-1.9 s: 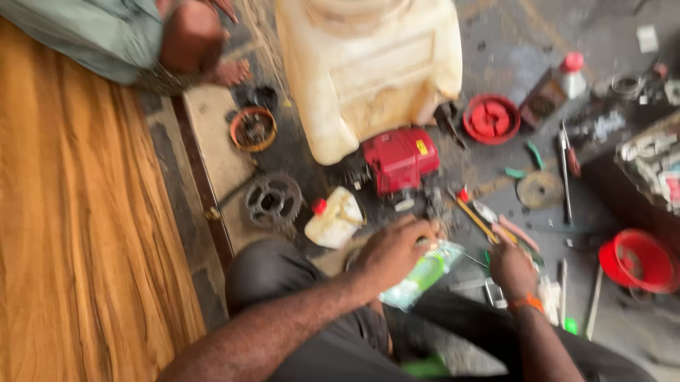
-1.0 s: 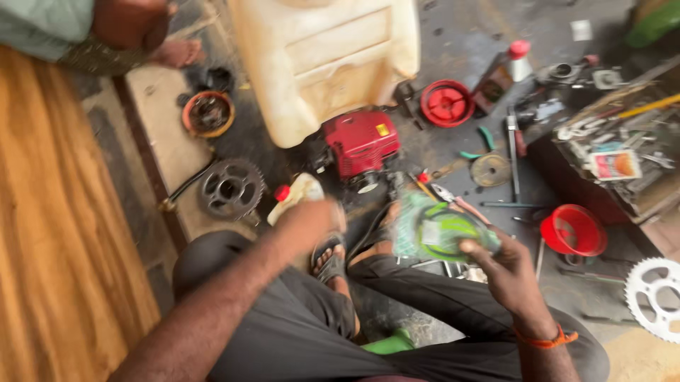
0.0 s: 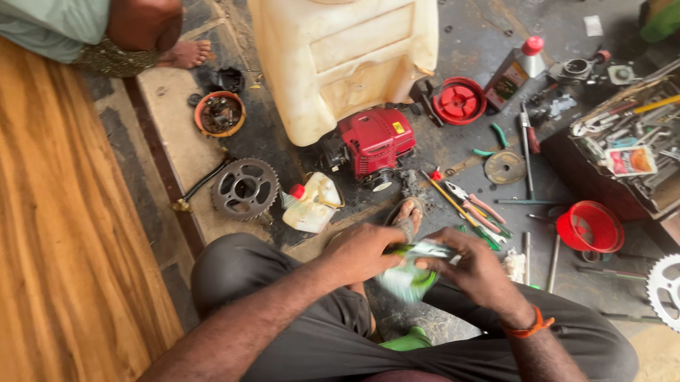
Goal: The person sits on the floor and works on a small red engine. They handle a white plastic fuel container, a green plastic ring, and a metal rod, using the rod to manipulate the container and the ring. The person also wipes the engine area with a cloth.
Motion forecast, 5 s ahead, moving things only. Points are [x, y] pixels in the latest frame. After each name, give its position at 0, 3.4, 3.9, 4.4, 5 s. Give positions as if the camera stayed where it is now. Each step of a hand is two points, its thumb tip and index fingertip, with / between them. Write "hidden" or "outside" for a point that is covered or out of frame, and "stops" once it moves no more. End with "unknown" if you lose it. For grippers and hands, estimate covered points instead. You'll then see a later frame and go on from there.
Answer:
green and black fuel hose: [416, 265] hidden hidden hidden [239, 184]
green and white plastic packet: [409, 274] hidden [437, 110] stops
white cloth rag: hidden [387, 88] [362, 88] [466, 183] [462, 264]
large cream sprayer tank: [344, 62] [370, 47] hidden hidden [377, 58]
left hand: [400, 263]/[400, 250] outside unknown
right hand: [422, 266]/[423, 246] [387, 93]/[392, 80] [355, 102]/[368, 83] [461, 197]/[455, 181] [457, 241]/[447, 240]

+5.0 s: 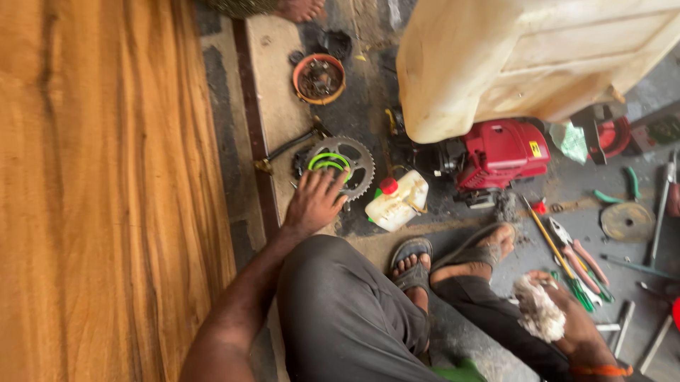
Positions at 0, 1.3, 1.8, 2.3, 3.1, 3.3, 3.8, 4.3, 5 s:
white cloth rag: [540, 308] [410, 188] [421, 190] [415, 221] [412, 185] [410, 210] [407, 183] [410, 245] [388, 258]
left hand: [343, 197]/[348, 169] [403, 190]/[394, 195] [399, 190]/[394, 191] [400, 198]/[396, 194] [402, 198]/[397, 192] [401, 197]/[396, 192] [397, 192]/[393, 188] [406, 194]/[394, 191] [406, 194]/[394, 194]
right hand: [541, 282]/[527, 277] [410, 189]/[422, 176] [426, 175]/[431, 178] [413, 224]/[409, 205] [414, 186]/[419, 176] [410, 222]/[412, 199] [411, 189]/[414, 174] [414, 251]/[409, 230] [393, 255]/[394, 250]

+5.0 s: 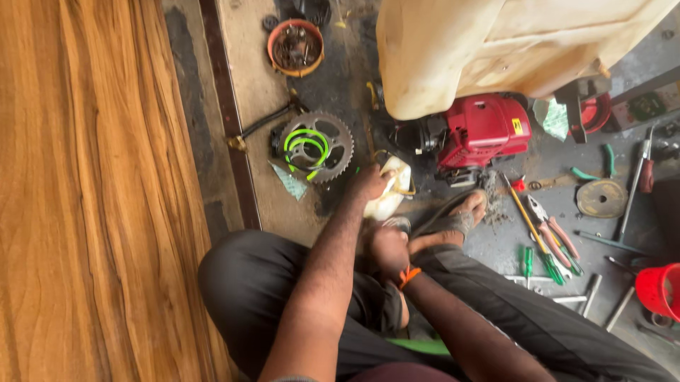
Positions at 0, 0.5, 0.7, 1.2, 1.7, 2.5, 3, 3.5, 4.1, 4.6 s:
white cloth rag: [372, 240] [398, 188] [377, 231] [385, 215] [379, 213] [473, 223] [522, 279] [539, 279] stops
green-handled screwdriver: [527, 265] [527, 265] [527, 265] [527, 265] [527, 265] [527, 265] [527, 265] [605, 272] [445, 237] [427, 235]
left hand: [392, 175]/[379, 175] [390, 174]/[383, 173] [388, 176]/[383, 174] [386, 175]/[382, 174] [389, 169]/[382, 170] [373, 169]/[368, 173] [382, 159]/[370, 157] [389, 166]/[371, 164] [397, 170]/[380, 168] [397, 168]/[379, 171]
right hand: [377, 236]/[379, 232] [390, 198]/[393, 185] [380, 228]/[378, 215] [386, 215]/[385, 196] [383, 225]/[377, 213] [472, 232]/[481, 222] [520, 257]/[531, 260] [640, 282]/[616, 281] [457, 253]/[454, 243] [435, 247]/[433, 236]

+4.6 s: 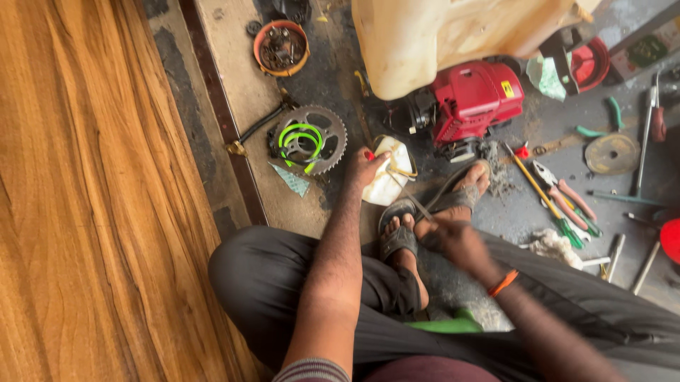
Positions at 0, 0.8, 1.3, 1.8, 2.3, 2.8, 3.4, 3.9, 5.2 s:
small white fuel container with red cap: [387, 172] [388, 170] [386, 170] [386, 170] [384, 172] [379, 176] [374, 174] [372, 172] [413, 217]
green and black fuel hose: [300, 145] [300, 145] [300, 145] [300, 145] [300, 145] [300, 145] [300, 145] [300, 145] [354, 109]
green-handled screwdriver: [425, 215] [490, 217] [512, 236] stops
old yellow and black fuel hose: [404, 173] [404, 173] [402, 171] [413, 179] [434, 196] [457, 190] [361, 38] [320, 37] [320, 37]
left hand: [390, 155]/[373, 160] [386, 153]/[371, 160] [390, 156]/[374, 161] [389, 154]/[372, 160] [387, 156]/[369, 159] [385, 156]/[368, 165] [385, 159]/[363, 161] [390, 162]/[359, 156] [340, 120]/[324, 110]
right hand: [434, 227]/[432, 216] [495, 239]/[493, 234] [407, 183]/[412, 170] [419, 187]/[409, 188] [474, 177]/[444, 183] [524, 165]/[479, 177] [343, 31]/[346, 47] [444, 187]/[441, 174] [527, 250]/[533, 235]

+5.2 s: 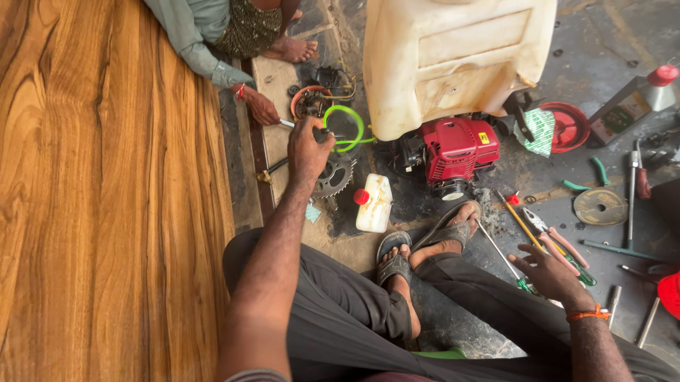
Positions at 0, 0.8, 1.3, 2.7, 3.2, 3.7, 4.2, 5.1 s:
green and black fuel hose: [343, 128] [488, 239] [495, 274] [483, 363] [472, 334] [441, 335] [466, 359] [457, 290]
left hand: [333, 136]/[320, 128] [424, 225]/[434, 225] [456, 240]/[463, 277] [450, 350]/[424, 367] [453, 335]/[445, 365] [450, 336]/[438, 363] [449, 351]/[433, 381] [438, 266]/[437, 288]
right hand: [510, 259]/[520, 249] [509, 239]/[496, 243] [511, 272]/[497, 268] outside/[524, 380] [502, 347]/[487, 311] [514, 378]/[489, 356] outside [458, 283]/[442, 264]

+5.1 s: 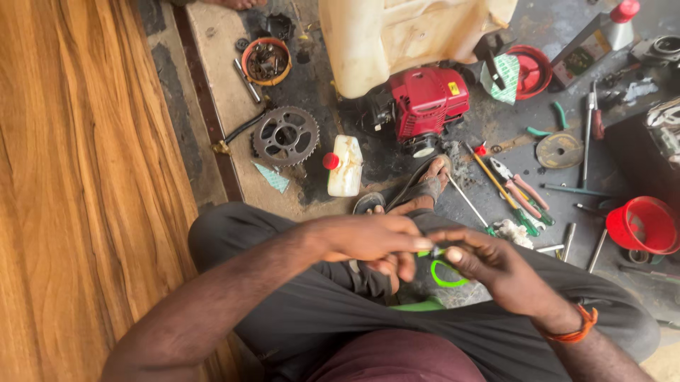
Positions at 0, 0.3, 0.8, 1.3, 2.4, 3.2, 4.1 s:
green and black fuel hose: [445, 265] [445, 260] [413, 246] [407, 227] [403, 218] [391, 215] [399, 215]
left hand: [426, 244]/[424, 265] [387, 217]/[397, 230] [368, 170]/[365, 169] [353, 156]/[339, 154] [359, 157]/[352, 157] [364, 159]/[357, 157] [372, 161]/[363, 157]
right hand: [447, 259]/[427, 238] [459, 238]/[437, 234] [403, 210]/[391, 213] [385, 172]/[383, 171] [378, 174]/[377, 170] [359, 164]/[369, 163] [374, 170]/[373, 173]

